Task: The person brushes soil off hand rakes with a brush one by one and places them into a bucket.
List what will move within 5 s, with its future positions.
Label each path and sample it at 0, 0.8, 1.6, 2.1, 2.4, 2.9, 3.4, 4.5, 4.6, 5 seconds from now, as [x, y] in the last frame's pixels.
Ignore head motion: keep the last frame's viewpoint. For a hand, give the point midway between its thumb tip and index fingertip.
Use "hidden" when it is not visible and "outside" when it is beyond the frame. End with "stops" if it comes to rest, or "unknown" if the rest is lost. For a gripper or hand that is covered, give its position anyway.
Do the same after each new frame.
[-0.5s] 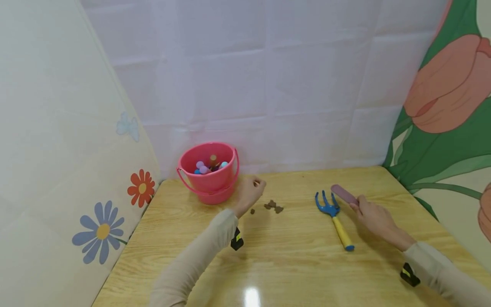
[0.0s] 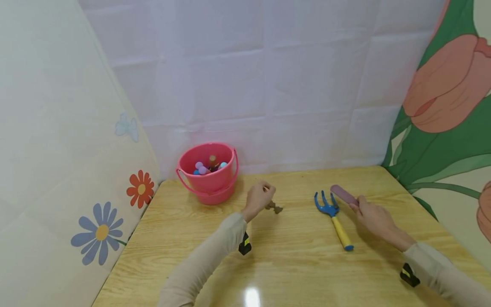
blue hand rake with yellow handle: [335, 219] [335, 219] [335, 219] [335, 219] [335, 219] [334, 219] [335, 219] [322, 216] [320, 216] [311, 211]
purple cleaning brush: [353, 201] hidden [354, 204] [353, 203] [353, 203] [352, 204] [350, 203] [344, 202] stops
left hand: [276, 191] [294, 203] [320, 218] [335, 224] [341, 233] [343, 235] [344, 234] [331, 229] [330, 227] [320, 221]

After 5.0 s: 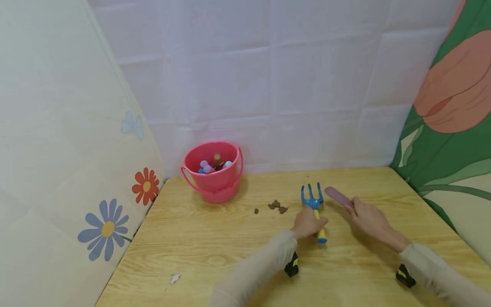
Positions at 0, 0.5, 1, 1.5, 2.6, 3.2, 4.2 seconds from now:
blue hand rake with yellow handle: [316, 211] [302, 209] [292, 206] [283, 206] [274, 206] stops
purple cleaning brush: [348, 203] [341, 203] [335, 203] [322, 205] [305, 203] [307, 201] [314, 206]
left hand: [326, 222] [312, 217] [300, 210] [292, 211] [283, 210] stops
right hand: [354, 210] [347, 209] [341, 209] [327, 209] [308, 207] [310, 205] [319, 210]

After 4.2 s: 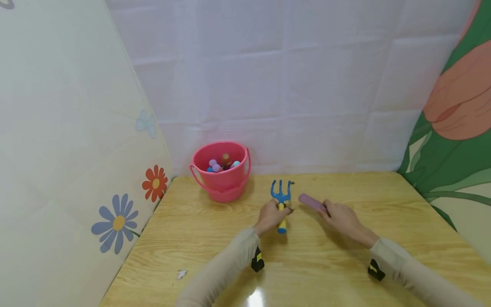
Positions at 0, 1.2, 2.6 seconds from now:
blue hand rake with yellow handle: [281, 206] [268, 186] [241, 147]
left hand: [289, 212] [273, 194] [241, 151]

